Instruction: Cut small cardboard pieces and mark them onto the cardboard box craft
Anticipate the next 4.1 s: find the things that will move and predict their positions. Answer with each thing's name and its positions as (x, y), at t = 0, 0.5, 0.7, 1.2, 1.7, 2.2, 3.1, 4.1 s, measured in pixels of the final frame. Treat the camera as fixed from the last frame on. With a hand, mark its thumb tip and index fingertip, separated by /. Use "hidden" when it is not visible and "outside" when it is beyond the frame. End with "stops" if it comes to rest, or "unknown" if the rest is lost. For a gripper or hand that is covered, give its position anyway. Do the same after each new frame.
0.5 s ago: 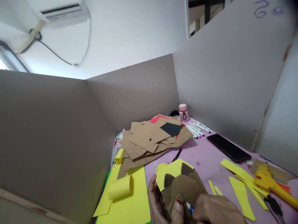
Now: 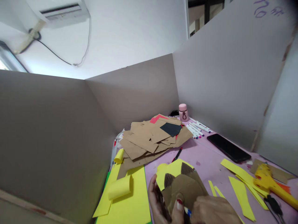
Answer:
blue pencil with white dots: hidden hidden (223, 189) (222, 192) (214, 190) (214, 191) (214, 191) (217, 193)
left hand: (169, 191)/(155, 178) (169, 193)/(153, 178) (174, 195)/(156, 176) (178, 198)/(156, 171) (175, 193)/(151, 173) (195, 201)/(154, 172) (200, 205)/(154, 173) (184, 203)/(155, 172)

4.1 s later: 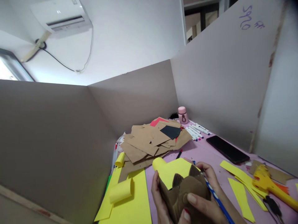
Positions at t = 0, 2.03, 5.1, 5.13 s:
cardboard box craft with yellow paper: (183, 187) (176, 189) (170, 177) (170, 177)
blue pencil with white dots: (213, 192) (211, 185) hidden hidden
left hand: (181, 201)/(155, 173) (159, 189)/(148, 175) unknown
right hand: (192, 188)/(194, 169) (191, 179)/(192, 159) (179, 187)/(187, 160) (179, 187)/(187, 159)

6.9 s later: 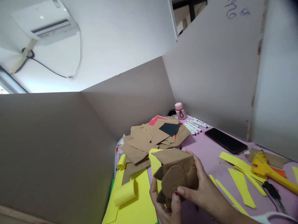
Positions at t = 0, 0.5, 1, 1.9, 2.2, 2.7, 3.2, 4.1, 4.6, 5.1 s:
cardboard box craft with yellow paper: (174, 174) (176, 170) (179, 166) (178, 167) (177, 166) (176, 167) (173, 168) (174, 169) stops
left hand: (167, 188)/(153, 179) (170, 187)/(158, 176) (172, 184)/(160, 172) (176, 183)/(152, 167) (178, 183)/(154, 168) (179, 184)/(161, 168) (176, 183)/(164, 170) (175, 186)/(169, 186) (177, 184)/(171, 182) (178, 184)/(170, 176)
right hand: (178, 187)/(186, 152) (179, 184)/(189, 151) (184, 179)/(194, 149) (183, 181)/(185, 143) (185, 182)/(183, 143) (187, 183)/(180, 144) (180, 180)/(174, 144) (182, 182)/(172, 144) (181, 184)/(174, 144) (182, 181)/(176, 145)

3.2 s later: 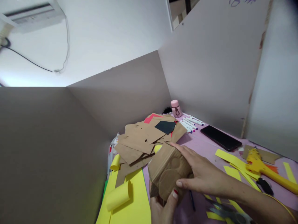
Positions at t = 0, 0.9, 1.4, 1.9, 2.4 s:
left hand: (174, 187)/(160, 172) (172, 189)/(165, 189) (175, 189)/(168, 185) (176, 189)/(167, 179) (165, 193)/(160, 175)

